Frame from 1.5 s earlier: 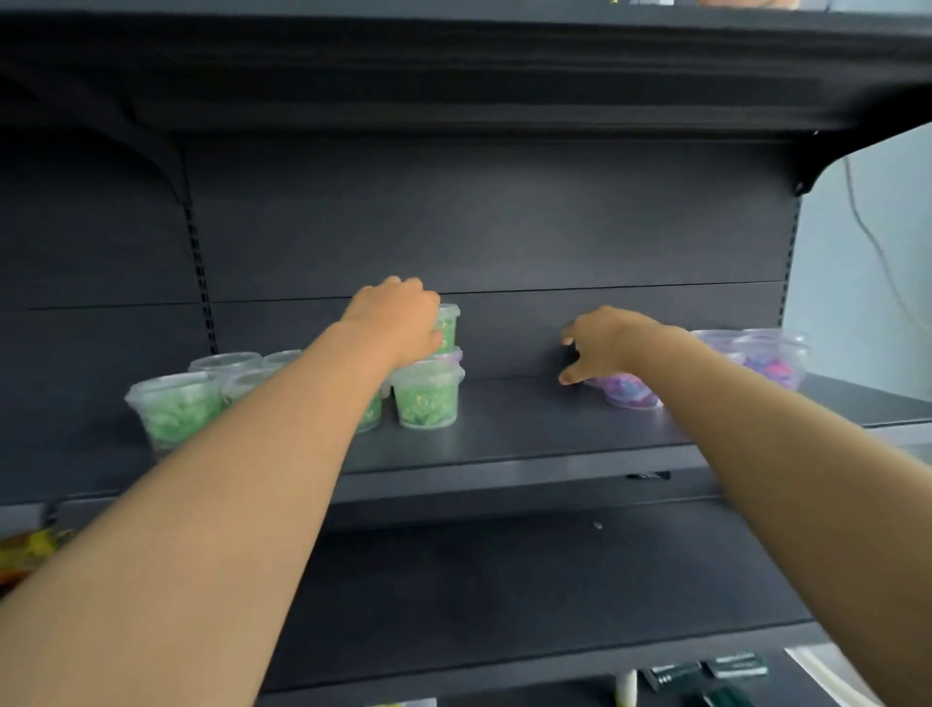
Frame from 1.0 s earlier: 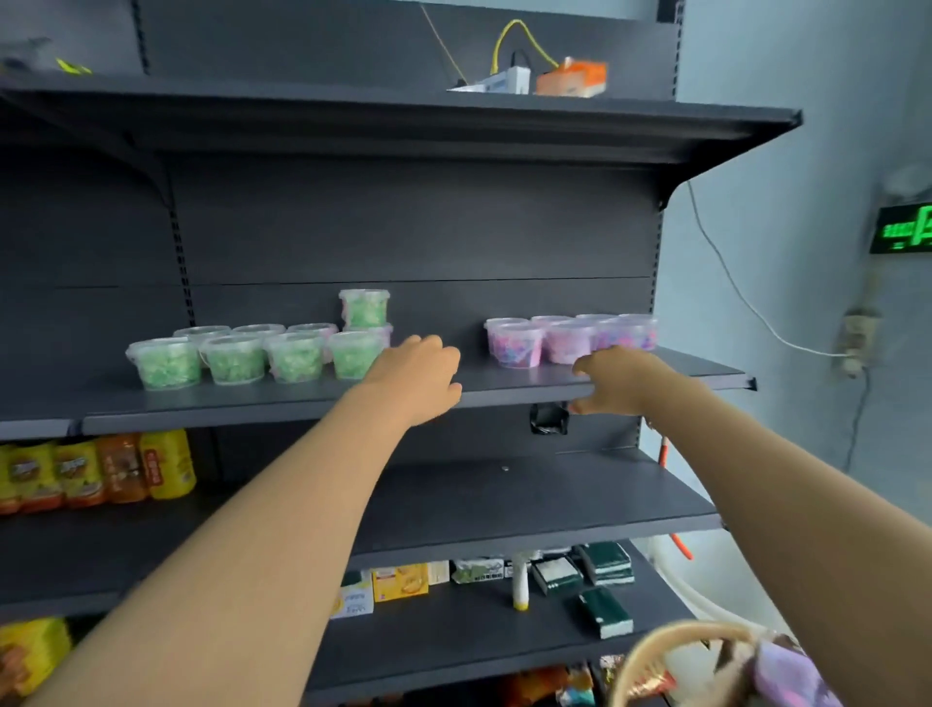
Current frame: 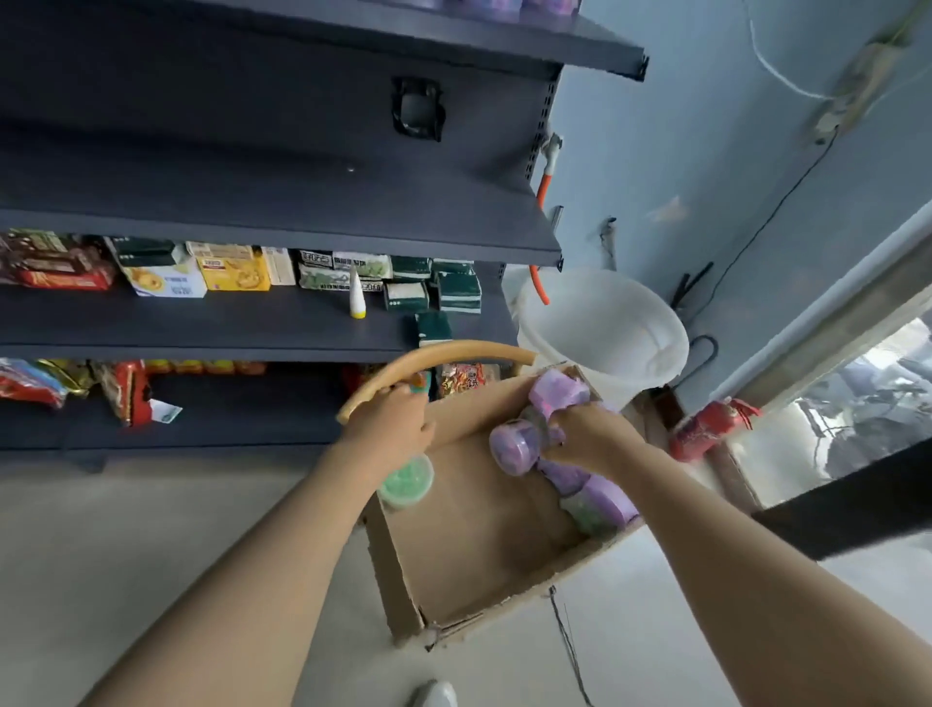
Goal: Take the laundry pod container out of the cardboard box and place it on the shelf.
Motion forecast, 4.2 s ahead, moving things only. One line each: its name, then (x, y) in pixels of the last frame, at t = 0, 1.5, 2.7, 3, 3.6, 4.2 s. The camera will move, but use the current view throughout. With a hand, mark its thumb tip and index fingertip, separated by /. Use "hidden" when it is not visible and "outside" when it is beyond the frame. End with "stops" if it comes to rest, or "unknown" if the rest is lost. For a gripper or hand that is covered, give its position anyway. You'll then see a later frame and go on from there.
green laundry pod tub: (408, 480) (408, 480) (439, 452) (448, 464) (456, 464) (461, 468)
purple laundry pod tub: (514, 446) (503, 453) (507, 475) (507, 477) (517, 492) (536, 469)
left hand: (432, 415)/(420, 408) (413, 515)/(417, 523) (461, 475)/(419, 452) (453, 490)/(433, 448) (463, 483)/(432, 466) (467, 470)/(439, 478)
right hand: (540, 448)/(552, 433) (496, 450)/(513, 435) (505, 464)/(522, 469) (503, 465)/(515, 473) (518, 477)/(522, 490) (538, 451)/(536, 467)

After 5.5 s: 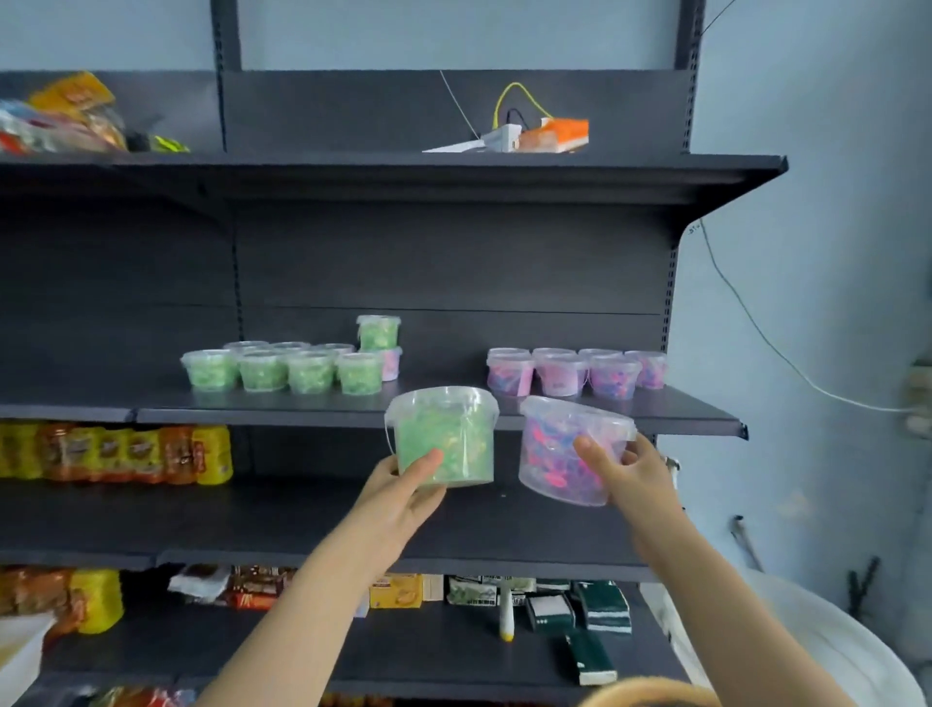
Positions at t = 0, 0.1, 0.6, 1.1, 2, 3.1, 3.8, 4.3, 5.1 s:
green laundry pod tub: (443, 436) (453, 421) (548, 350) (602, 341) (607, 343) (376, 357) (302, 315) (321, 316) (331, 331)
purple laundry pod tub: (572, 450) (576, 433) (639, 371) (677, 372) (665, 378) stops
left hand: (440, 453)/(440, 452) (452, 435)/(447, 431) (553, 359)/(540, 354) (615, 347)/(603, 345) (614, 351)/(604, 348) (380, 367)/(368, 355) (295, 313)/(296, 315) (320, 325)/(316, 319) (329, 342)/(330, 333)
right hand: (574, 440)/(593, 428) (576, 423)/(595, 411) (630, 355)/(656, 355) (665, 363)/(694, 358) (656, 383)/(681, 375) (396, 352)/(399, 355) (313, 309)/(329, 311) (328, 314)/(336, 315) (339, 334)/(347, 336)

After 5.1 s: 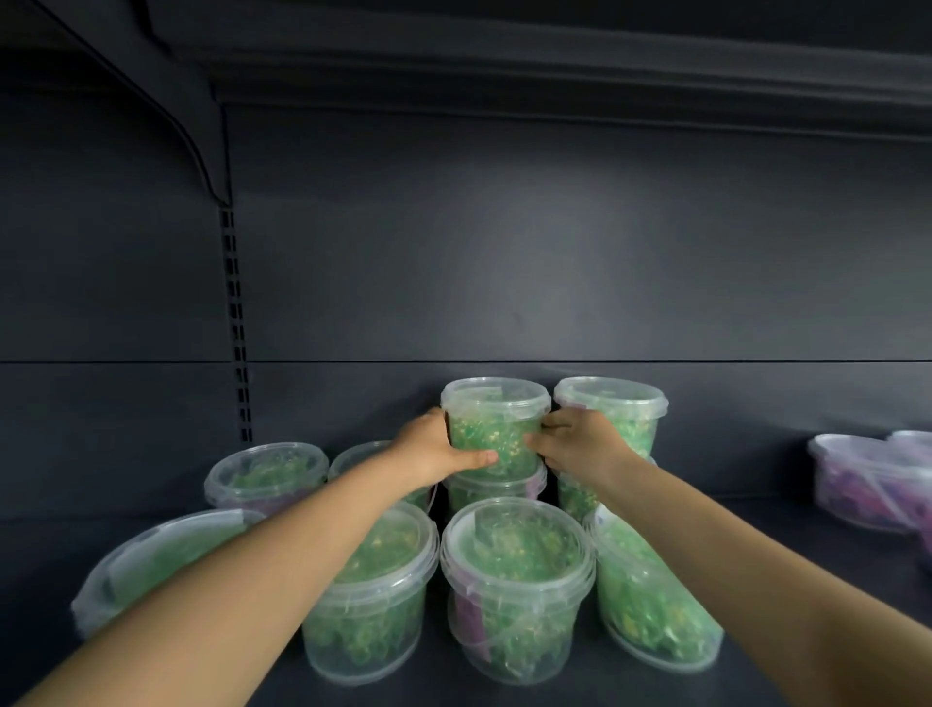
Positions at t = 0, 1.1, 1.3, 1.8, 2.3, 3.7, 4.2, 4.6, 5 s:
green laundry pod tub: (495, 426) (526, 439) stops

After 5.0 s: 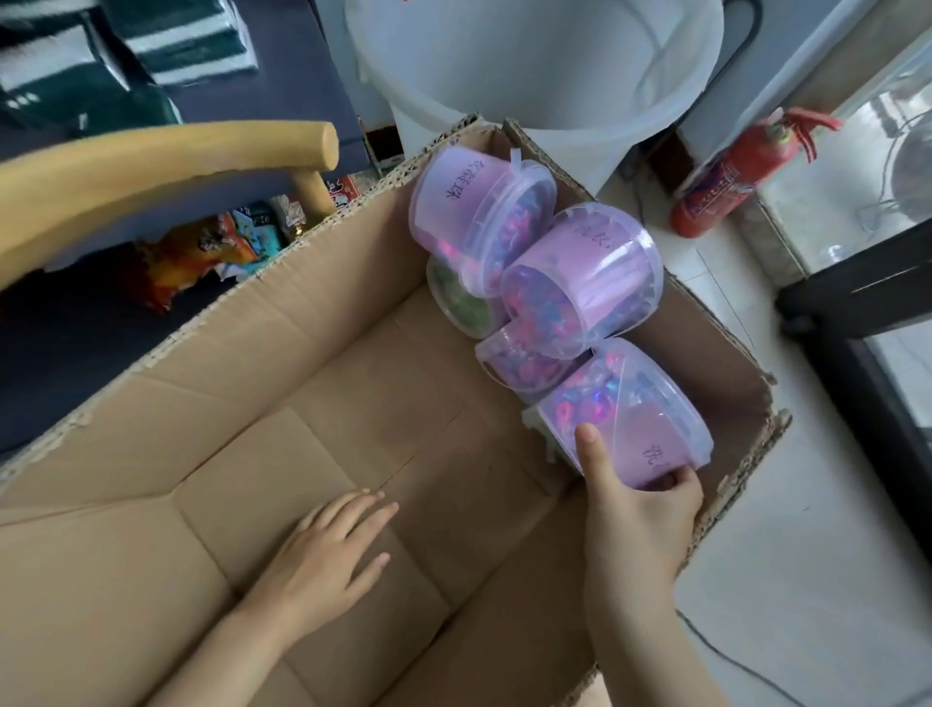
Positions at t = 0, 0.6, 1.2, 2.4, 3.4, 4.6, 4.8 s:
purple laundry pod tub: (626, 415) (585, 498) (579, 504) (404, 601) hidden hidden hidden
purple laundry pod tub: (581, 280) (581, 280) (522, 353) (161, 700) hidden hidden hidden
left hand: (386, 535)/(387, 509) (437, 435)/(425, 386) (553, 423)/(478, 311) outside/(107, 691) unknown
right hand: (592, 423)/(653, 429) (541, 507)/(624, 509) (538, 520)/(609, 511) (355, 670)/(460, 565) unknown

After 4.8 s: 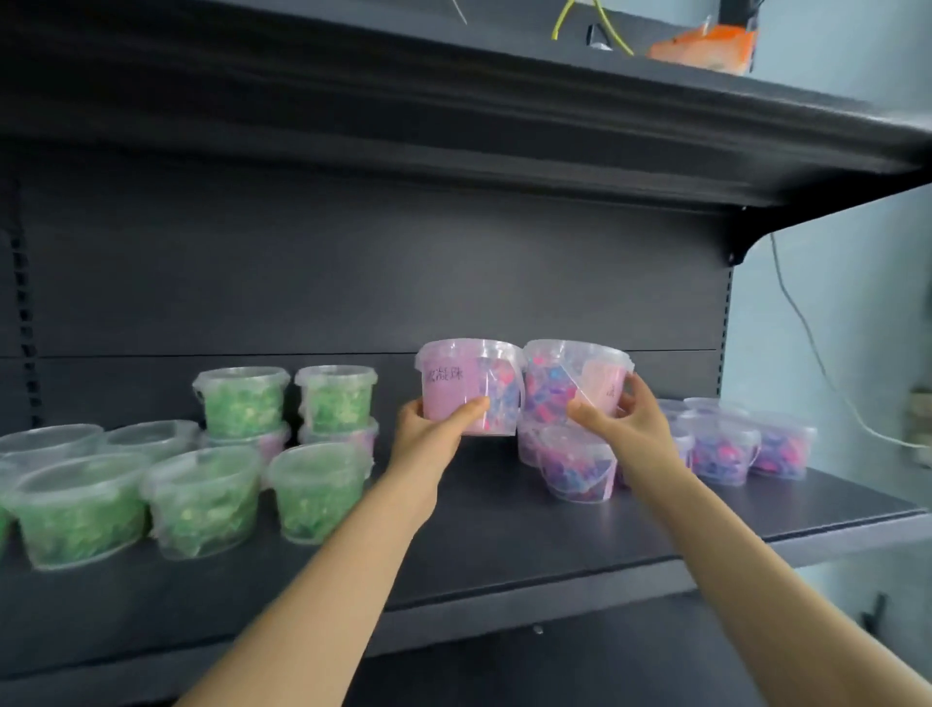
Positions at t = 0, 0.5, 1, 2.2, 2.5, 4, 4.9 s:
purple laundry pod tub: (574, 383) (625, 361) (615, 369) (609, 384) stops
purple laundry pod tub: (470, 386) (545, 361) (550, 386) stops
left hand: (488, 400)/(452, 394) (561, 373)/(531, 365) (563, 402)/(527, 383) (550, 414)/(519, 400) (529, 420)/(509, 414) unknown
right hand: (562, 404)/(595, 373) (617, 373)/(634, 368) (613, 382)/(624, 372) (619, 401)/(630, 393) (652, 418)/(653, 396) unknown

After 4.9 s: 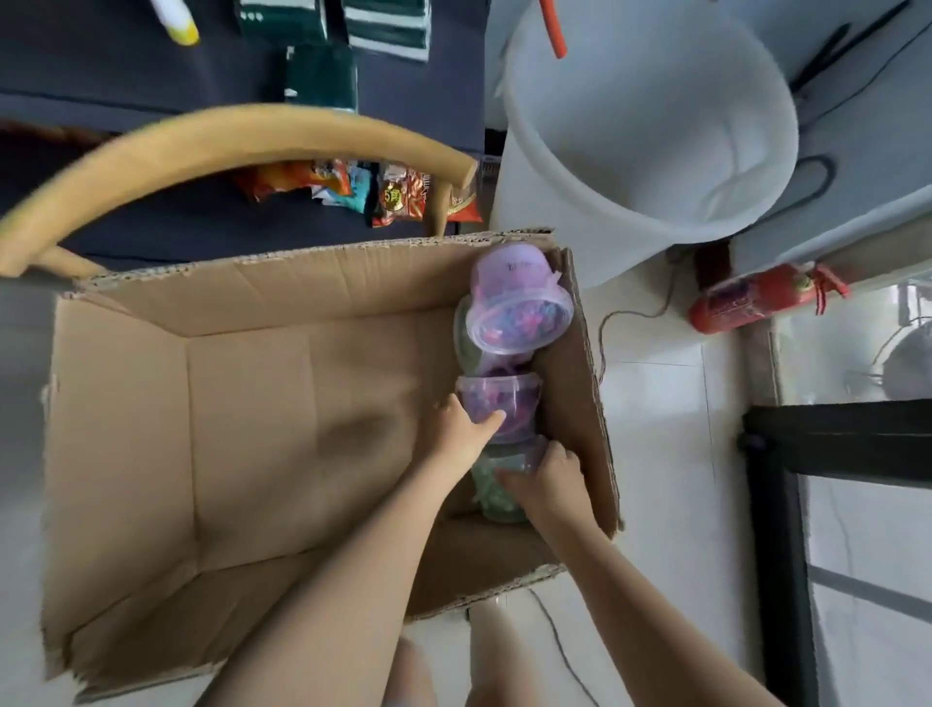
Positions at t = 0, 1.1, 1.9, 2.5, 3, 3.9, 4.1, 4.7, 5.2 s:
purple laundry pod tub: (499, 404) (368, 463) (276, 495) (91, 587) hidden hidden hidden hidden hidden
green laundry pod tub: (508, 480) (471, 485) (419, 485) (377, 526) hidden hidden hidden hidden hidden
left hand: (503, 412)/(458, 402) (384, 467)/(346, 446) (284, 515)/(254, 476) (113, 632)/(72, 515) unknown
right hand: (496, 469)/(535, 443) (445, 481)/(482, 462) (403, 474)/(424, 482) (345, 534)/(395, 485) unknown

